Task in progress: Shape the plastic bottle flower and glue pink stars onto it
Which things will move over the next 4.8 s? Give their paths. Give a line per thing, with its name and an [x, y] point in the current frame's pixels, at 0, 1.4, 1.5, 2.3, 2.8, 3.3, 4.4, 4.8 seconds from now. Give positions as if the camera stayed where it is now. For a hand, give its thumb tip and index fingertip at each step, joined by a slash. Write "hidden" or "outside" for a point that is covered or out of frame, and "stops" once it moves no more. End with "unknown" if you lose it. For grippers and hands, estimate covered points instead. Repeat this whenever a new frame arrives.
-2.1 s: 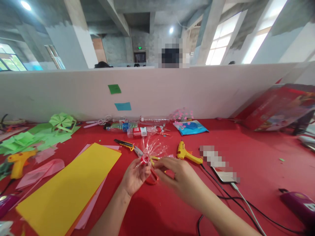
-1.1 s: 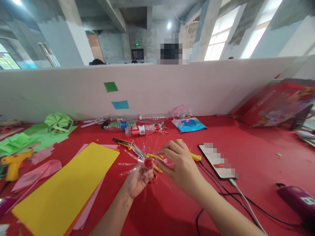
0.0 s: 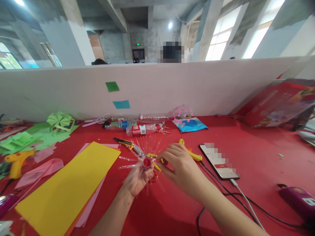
right hand: [159, 160]/[160, 164] [161, 159]/[159, 163] [163, 158]/[161, 162] [158, 166]/[154, 168] [156, 167]/[152, 170] [151, 171]/[154, 178] [159, 164]/[157, 167] [158, 164]/[154, 167]

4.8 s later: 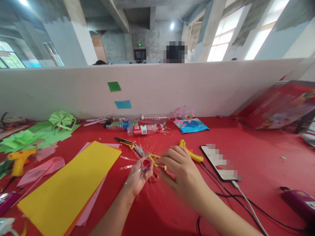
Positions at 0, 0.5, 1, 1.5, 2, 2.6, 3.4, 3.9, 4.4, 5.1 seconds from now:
left hand: [146, 156]/[147, 160] [147, 160]/[147, 157] [146, 159]/[147, 156] [147, 158]/[147, 159] [148, 159]/[147, 158] [148, 159]/[149, 156] [148, 160]/[148, 158] [147, 160]/[147, 157] [147, 160]/[148, 157] [148, 163]/[146, 153]
right hand: [159, 165]/[156, 167] [154, 166]/[151, 164] [153, 163]/[152, 165] [158, 159]/[156, 160] [157, 159]/[156, 158] [153, 162]/[155, 163] [154, 164]/[156, 162] [159, 158]/[159, 157] [169, 152]/[167, 155] [162, 159]/[158, 158]

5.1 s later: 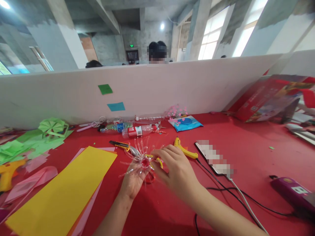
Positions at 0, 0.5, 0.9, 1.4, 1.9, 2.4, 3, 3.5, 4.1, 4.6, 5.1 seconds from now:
left hand: [143, 164]/[141, 155] [144, 164]/[141, 155] [142, 164]/[139, 155] [142, 164]/[140, 156] [142, 164]/[140, 156] [142, 164]/[139, 158] [143, 165]/[140, 155] [141, 164]/[139, 154] [142, 162]/[143, 157] [146, 162]/[146, 163] [141, 158]/[145, 162]
right hand: [155, 160]/[152, 159] [155, 159]/[153, 159] [158, 160]/[152, 159] [152, 167]/[147, 162] [153, 164]/[148, 163] [152, 162]/[151, 170] [156, 162]/[152, 162] [165, 152]/[164, 155] [164, 150]/[163, 156] [157, 157]/[155, 159] [154, 159]/[155, 164]

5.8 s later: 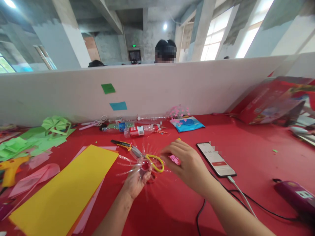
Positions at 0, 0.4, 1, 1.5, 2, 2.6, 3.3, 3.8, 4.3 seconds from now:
right hand: [161, 156]/[160, 160] [157, 161]/[152, 162] [155, 163]/[154, 166] [155, 164]/[158, 170] [159, 164]/[155, 165] [153, 166]/[153, 169] [153, 176]/[155, 181] [151, 170]/[151, 173] [151, 173]/[148, 176]

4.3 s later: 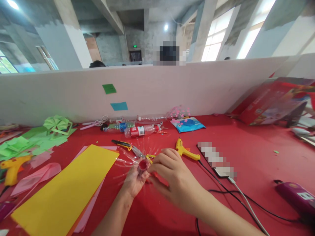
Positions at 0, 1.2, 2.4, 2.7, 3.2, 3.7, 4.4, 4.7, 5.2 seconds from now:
right hand: [151, 173]/[148, 176] [156, 161]/[154, 169] [153, 165]/[147, 165] [153, 165]/[147, 165] [152, 165]/[149, 168] [151, 164]/[147, 169] [151, 167]/[146, 166] [150, 167]/[146, 170] [151, 168]/[147, 174]

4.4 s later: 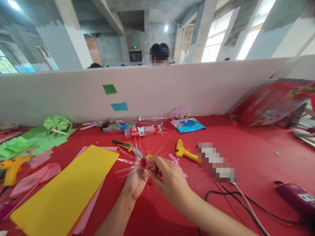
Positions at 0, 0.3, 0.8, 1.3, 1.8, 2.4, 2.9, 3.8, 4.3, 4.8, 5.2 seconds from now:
clear plastic bottle flower with red cap: [143, 163] [143, 164] [143, 164] [143, 164] [143, 164] [144, 164] [145, 165] [147, 168] stops
left hand: [142, 160]/[144, 161] [143, 161]/[144, 159] [141, 161]/[144, 160] [142, 160]/[144, 161] [144, 161]/[145, 159] [143, 161]/[147, 160] [144, 161]/[147, 162] [147, 160]/[147, 166] [146, 159]/[147, 167] stops
right hand: [151, 168]/[146, 167] [151, 168]/[146, 171] [151, 169]/[147, 175] [159, 164]/[152, 163] [154, 169]/[150, 169] [163, 156]/[158, 156] [159, 158]/[157, 160] [154, 164]/[150, 165] [155, 166]/[151, 167] [155, 166]/[148, 168] [155, 168]/[152, 172]

